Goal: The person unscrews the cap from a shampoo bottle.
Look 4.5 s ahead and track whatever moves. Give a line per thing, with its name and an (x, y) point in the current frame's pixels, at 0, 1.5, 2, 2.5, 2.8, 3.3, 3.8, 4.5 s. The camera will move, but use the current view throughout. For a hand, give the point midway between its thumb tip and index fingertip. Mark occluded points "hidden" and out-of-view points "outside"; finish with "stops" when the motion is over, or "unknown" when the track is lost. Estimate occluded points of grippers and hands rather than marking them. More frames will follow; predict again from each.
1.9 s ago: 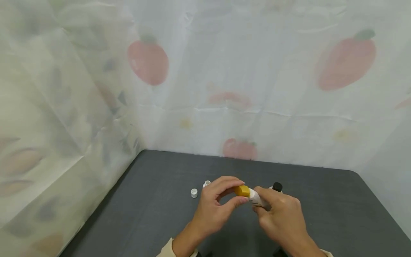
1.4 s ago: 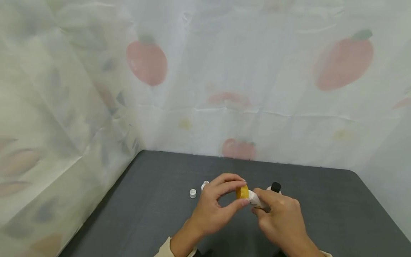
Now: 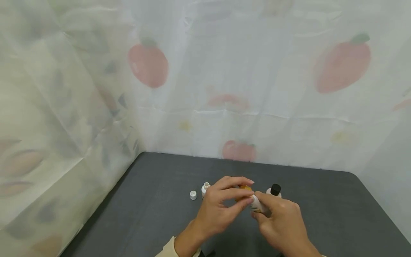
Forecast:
white shampoo bottle: (258, 205) (255, 201) (255, 199) (253, 198) (251, 197) (248, 197) stops
gold oval cap: (246, 189) (238, 187) (232, 183) (229, 184) (228, 185) (228, 190) (228, 191) (231, 193)
left hand: (249, 199) (240, 191) (234, 187) (231, 186) (231, 188) (229, 193) stops
right hand: (247, 208) (245, 204) (245, 202) (242, 200) (241, 199) (239, 198) stops

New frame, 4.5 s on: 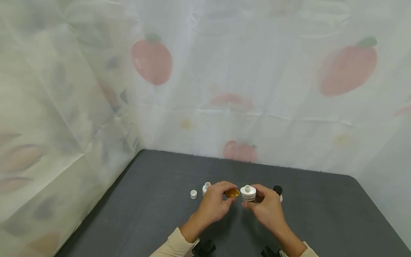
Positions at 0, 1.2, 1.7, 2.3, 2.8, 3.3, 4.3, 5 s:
gold oval cap: (232, 193) (228, 194) (228, 196) (228, 198) stops
left hand: (232, 195) (225, 196) (224, 198) (223, 200) (221, 203) stops

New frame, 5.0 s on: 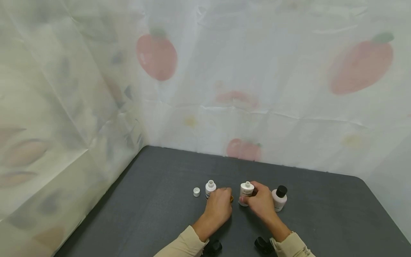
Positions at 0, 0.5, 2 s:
pale pink bottle: (279, 201) (279, 201) (288, 206)
black round cap: (281, 191) (281, 191) (290, 198)
left hand: (225, 203) (238, 190) (286, 193)
right hand: (238, 195) (245, 187) (277, 199)

